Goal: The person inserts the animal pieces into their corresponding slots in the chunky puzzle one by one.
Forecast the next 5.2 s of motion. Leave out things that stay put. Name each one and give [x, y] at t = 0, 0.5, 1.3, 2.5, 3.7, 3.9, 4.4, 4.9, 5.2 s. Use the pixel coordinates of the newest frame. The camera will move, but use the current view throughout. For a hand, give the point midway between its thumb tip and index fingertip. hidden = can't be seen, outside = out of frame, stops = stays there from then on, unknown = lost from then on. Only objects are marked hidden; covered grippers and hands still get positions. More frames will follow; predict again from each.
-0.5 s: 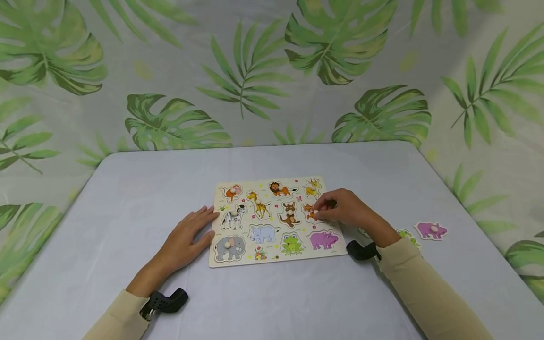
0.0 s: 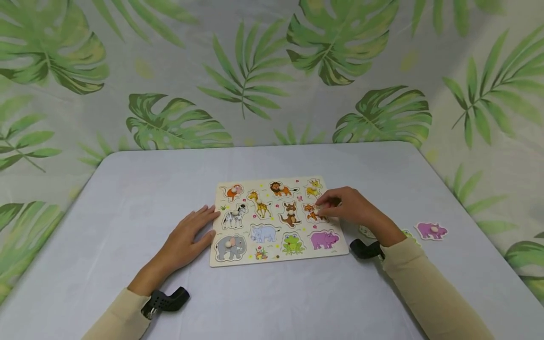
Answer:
right hand: [320, 209] [328, 204] [350, 214] [365, 219] [372, 226] stops

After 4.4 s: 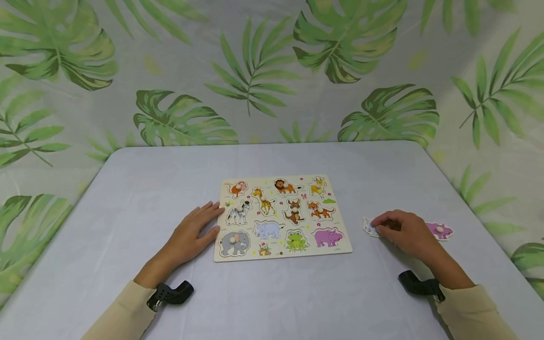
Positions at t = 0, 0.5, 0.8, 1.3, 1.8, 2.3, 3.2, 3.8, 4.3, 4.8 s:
light blue rhino puzzle piece: [375, 228] [373, 227] [372, 227] [367, 228] [360, 229] [350, 230] [320, 232] [298, 227] [289, 226] [279, 226]
right hand: [377, 227] [374, 225] [374, 225] [370, 227] [362, 228] [352, 229] [322, 231] [301, 226] [292, 225] [283, 224]

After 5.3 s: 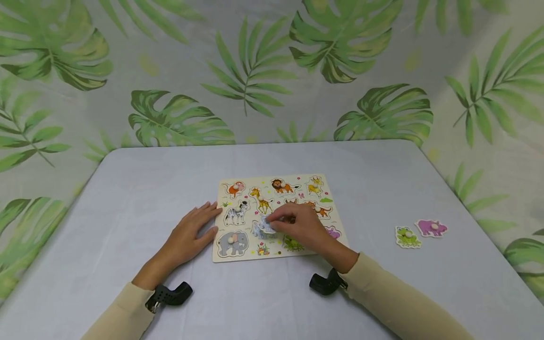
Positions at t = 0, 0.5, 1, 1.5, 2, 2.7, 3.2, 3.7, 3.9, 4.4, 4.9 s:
right hand: [273, 222] [267, 221] [265, 223] [265, 227] [265, 229] [265, 228] [265, 228] [285, 226] [296, 226] [323, 230] [351, 234]

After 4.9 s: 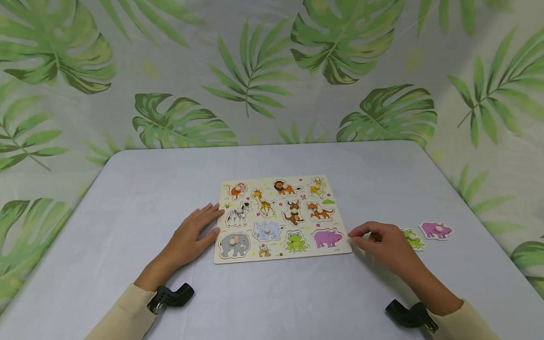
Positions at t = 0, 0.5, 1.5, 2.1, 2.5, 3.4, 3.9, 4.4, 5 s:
green frog puzzle piece: [412, 239] [412, 239] [412, 239] [410, 239] [411, 239] [411, 240] [408, 237] [396, 236] [386, 237]
right hand: [353, 236] [371, 232] [402, 224] [408, 228] [410, 229] [408, 234] [407, 231] [397, 231] [389, 233]

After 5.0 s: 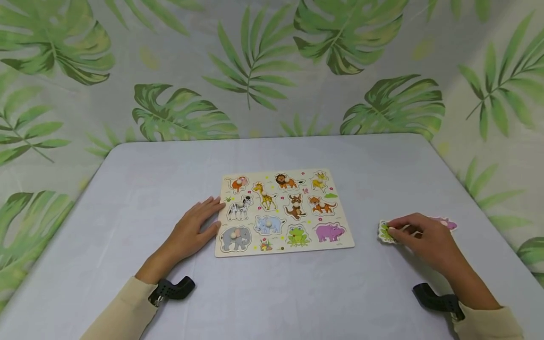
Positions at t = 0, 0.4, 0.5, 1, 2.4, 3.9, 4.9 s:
green frog puzzle piece: [389, 231] [382, 233] [380, 234] [367, 233] [317, 233] [298, 233] [298, 235]
right hand: [392, 228] [384, 230] [382, 230] [368, 229] [317, 230] [302, 229] [301, 233]

